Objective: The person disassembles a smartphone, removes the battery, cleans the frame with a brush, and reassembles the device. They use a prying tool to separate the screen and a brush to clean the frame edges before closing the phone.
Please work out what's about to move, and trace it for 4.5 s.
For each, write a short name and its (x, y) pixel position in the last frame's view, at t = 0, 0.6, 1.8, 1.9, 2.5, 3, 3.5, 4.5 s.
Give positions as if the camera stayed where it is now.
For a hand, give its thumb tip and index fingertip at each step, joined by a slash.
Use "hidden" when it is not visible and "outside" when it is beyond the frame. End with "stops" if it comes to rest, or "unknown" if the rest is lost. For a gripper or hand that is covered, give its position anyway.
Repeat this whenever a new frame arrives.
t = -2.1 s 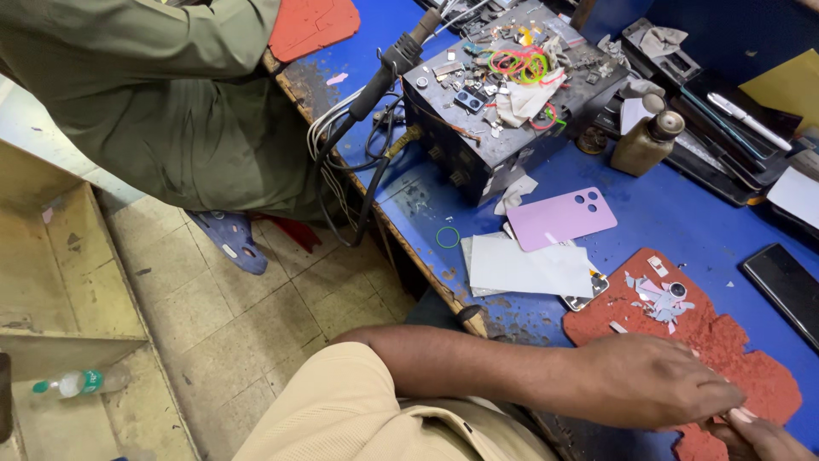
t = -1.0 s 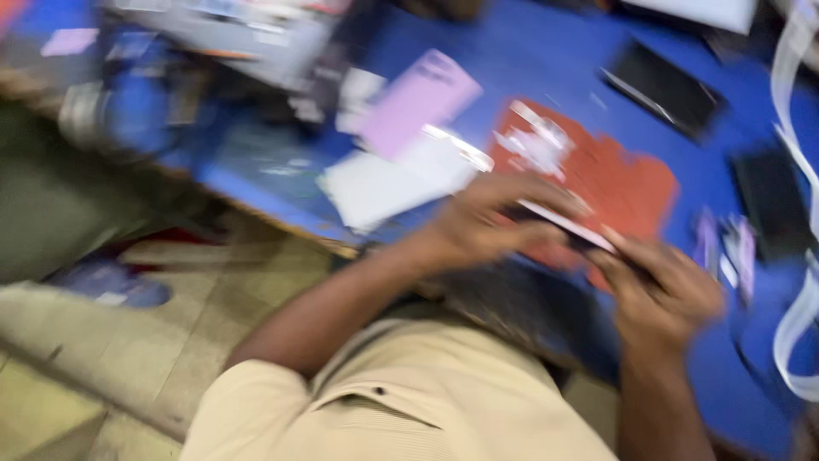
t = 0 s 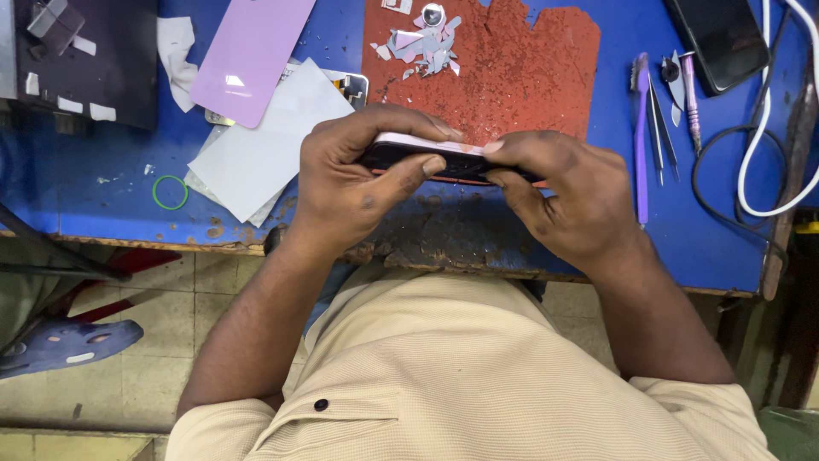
pink smartphone with its back cover off: (458, 159) (460, 110) (470, 142) (468, 144) (432, 149) (444, 145) (438, 145) (436, 144)
thin metal blade: hidden (612, 215) (612, 215) (612, 215) (614, 206) (614, 202) (605, 167) (432, 113)
purple toothbrush: (641, 138) (641, 138) (641, 138) (641, 138) (641, 138) (630, 130) (612, 121) (612, 121)
left hand: (439, 164)/(439, 137) (449, 119)/(440, 64) (456, 165)/(418, 35) (457, 169)/(413, 40) (448, 178)/(433, 88) (459, 188)/(425, 74) (449, 185)/(420, 80) (449, 184)/(416, 85)
right hand: (489, 173)/(504, 144) (509, 144)/(535, 95) (495, 169)/(460, 104) (493, 171)/(457, 108) (591, 181)/(600, 173) (619, 219)/(637, 206) (596, 172)/(607, 165) (470, 128)/(469, 115)

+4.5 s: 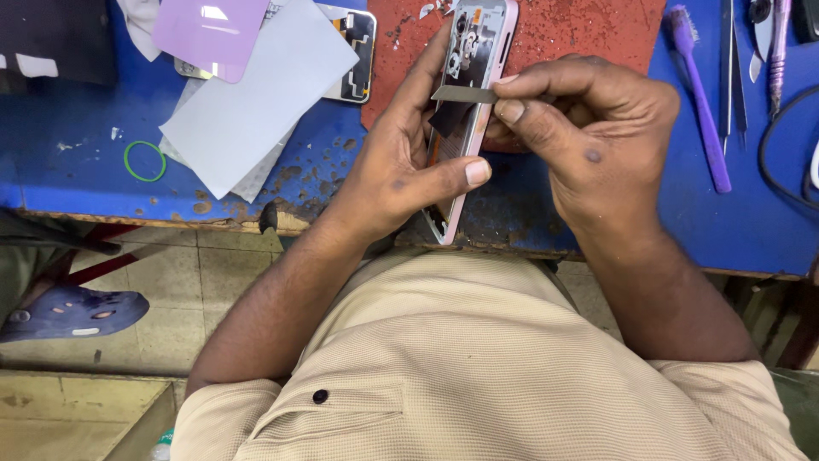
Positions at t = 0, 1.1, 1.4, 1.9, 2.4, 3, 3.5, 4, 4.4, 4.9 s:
thin metal blade: (476, 95) (467, 101) (473, 87) (473, 105) (463, 125) (466, 106) (469, 114) (471, 127) (470, 111) (457, 132)
right hand: (513, 102)/(514, 85) (503, 112)/(506, 98) (504, 102)/(508, 89) (501, 119)/(505, 102) (496, 133)/(499, 122) (497, 122)/(502, 106) (500, 131)/(504, 119) (503, 135)/(506, 121) (495, 132)/(499, 114) (491, 141)/(495, 132)

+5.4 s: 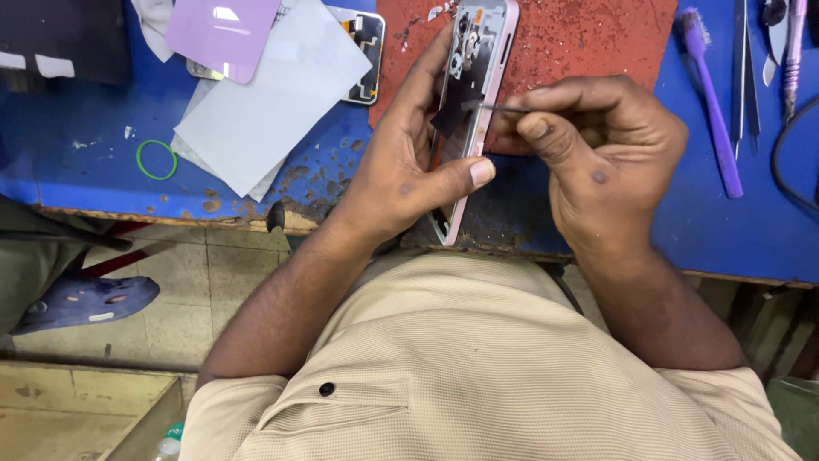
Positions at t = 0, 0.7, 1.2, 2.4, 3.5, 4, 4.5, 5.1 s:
pink smartphone with its back cover off: (470, 118) (468, 123) (472, 118) (471, 119) (485, 118) (495, 118) (502, 117) (503, 118)
thin metal blade: (499, 108) (466, 148) (469, 141) (473, 145) (504, 141) (523, 96) stops
left hand: (485, 170)/(447, 38) (482, 169)/(446, 42) (488, 155)/(443, 38) (491, 166)/(439, 34) (525, 175)/(438, 40) (543, 179)/(443, 37) stops
right hand: (525, 120)/(539, 94) (505, 156)/(498, 144) (515, 148)/(502, 132) (515, 146)/(504, 139) (548, 135)/(544, 131) (557, 108)/(559, 87) (559, 105)/(561, 87) (558, 115)/(557, 98)

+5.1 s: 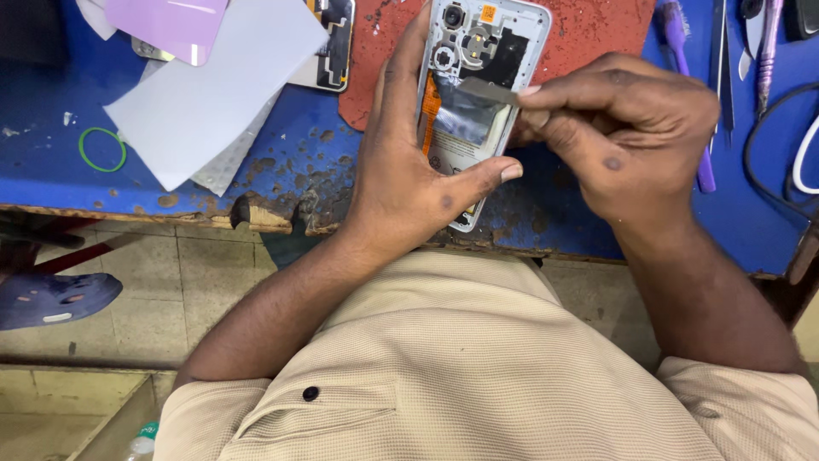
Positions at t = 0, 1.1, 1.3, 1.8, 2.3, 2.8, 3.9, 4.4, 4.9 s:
pink smartphone with its back cover off: (477, 111) (472, 113) (470, 113) (459, 125) (453, 128) (454, 126) (440, 114) (414, 122) (418, 119)
thin metal blade: (498, 93) (494, 105) (485, 115) (483, 97) (462, 111) (453, 120) (484, 221) (582, 49) (542, 96)
left hand: (517, 170)/(417, 21) (515, 171)/(426, 24) (510, 171)/(429, 23) (485, 177)/(440, 28) (471, 177)/(438, 28) (471, 176)/(433, 28) (455, 167)/(432, 17) (411, 161)/(451, 49) (426, 130)/(438, 88)
right hand: (534, 109)/(533, 92) (530, 120)/(531, 109) (524, 138)/(521, 126) (520, 119)/(521, 95) (502, 137)/(502, 114) (496, 140)/(497, 119) (506, 161)/(516, 151) (601, 66)/(602, 56) (555, 135)/(565, 107)

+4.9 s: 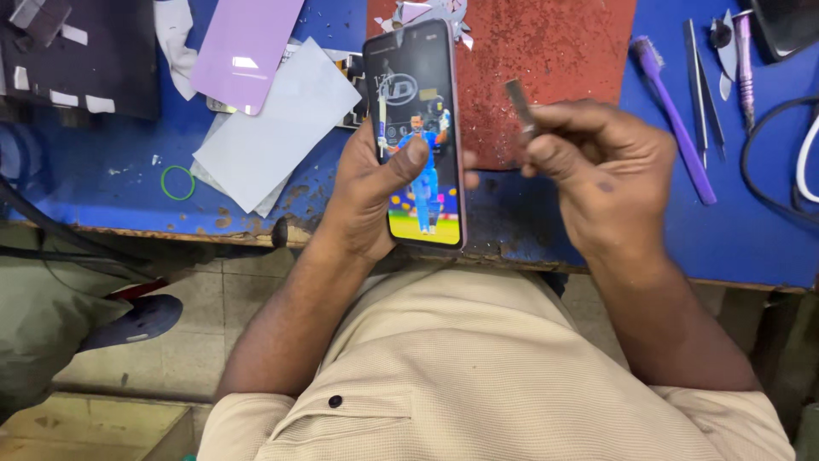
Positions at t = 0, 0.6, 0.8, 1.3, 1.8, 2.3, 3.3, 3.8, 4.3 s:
pink smartphone with its back cover off: (417, 134) (420, 168) (421, 168) (425, 170) (423, 166) (427, 170) (423, 163) (426, 162) (422, 155)
thin metal blade: (522, 110) (428, 195) (423, 198) (420, 218) (418, 224) (437, 236) (423, 196) (422, 215) (422, 195)
left hand: (421, 139)/(435, 111) (409, 176)/(444, 167) (414, 174)/(446, 167) (423, 174)/(443, 162) (421, 172)/(438, 156) (422, 173)/(440, 156) (422, 168)/(441, 158) (424, 164)/(437, 145) (417, 157)/(439, 146)
right hand: (537, 142)/(543, 118) (476, 203)/(476, 181) (470, 208)/(468, 193) (472, 220)/(464, 203) (470, 227)/(457, 208) (479, 220)/(468, 205) (464, 213)/(462, 199) (459, 226)/(454, 208) (463, 202)/(464, 185)

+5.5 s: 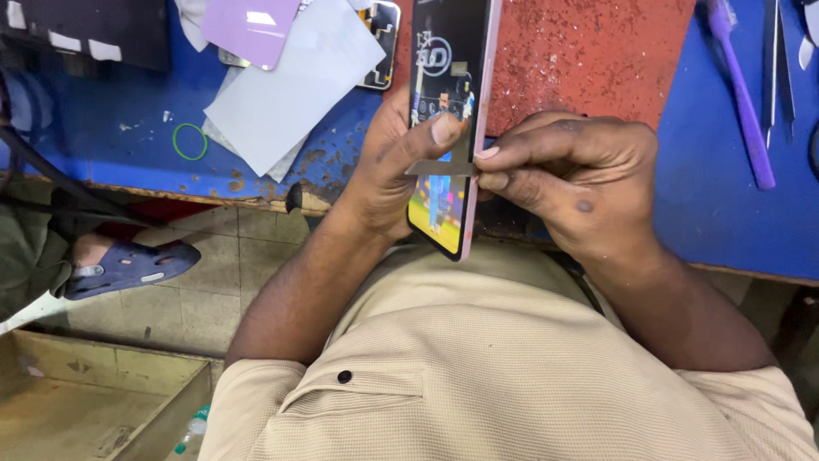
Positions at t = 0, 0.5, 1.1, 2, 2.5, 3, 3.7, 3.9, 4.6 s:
thin metal blade: (448, 168) (455, 151) (460, 167) (466, 189) (441, 202) (442, 244) (442, 212) (438, 211) (432, 231)
left hand: (450, 121)/(465, 113) (453, 116)/(465, 91) (455, 122)/(471, 84) (446, 105)/(473, 75) (438, 102)/(465, 74) (453, 121)/(473, 99) (438, 108)/(459, 90) (437, 108)/(461, 82) (437, 116)/(460, 99)
right hand: (491, 180)/(494, 168) (491, 173)/(494, 160) (495, 189)/(484, 173) (511, 198)/(509, 176) (484, 209)/(482, 193) (498, 236)/(484, 217) (489, 209)/(486, 194) (484, 212)/(483, 196) (479, 231)/(469, 216)

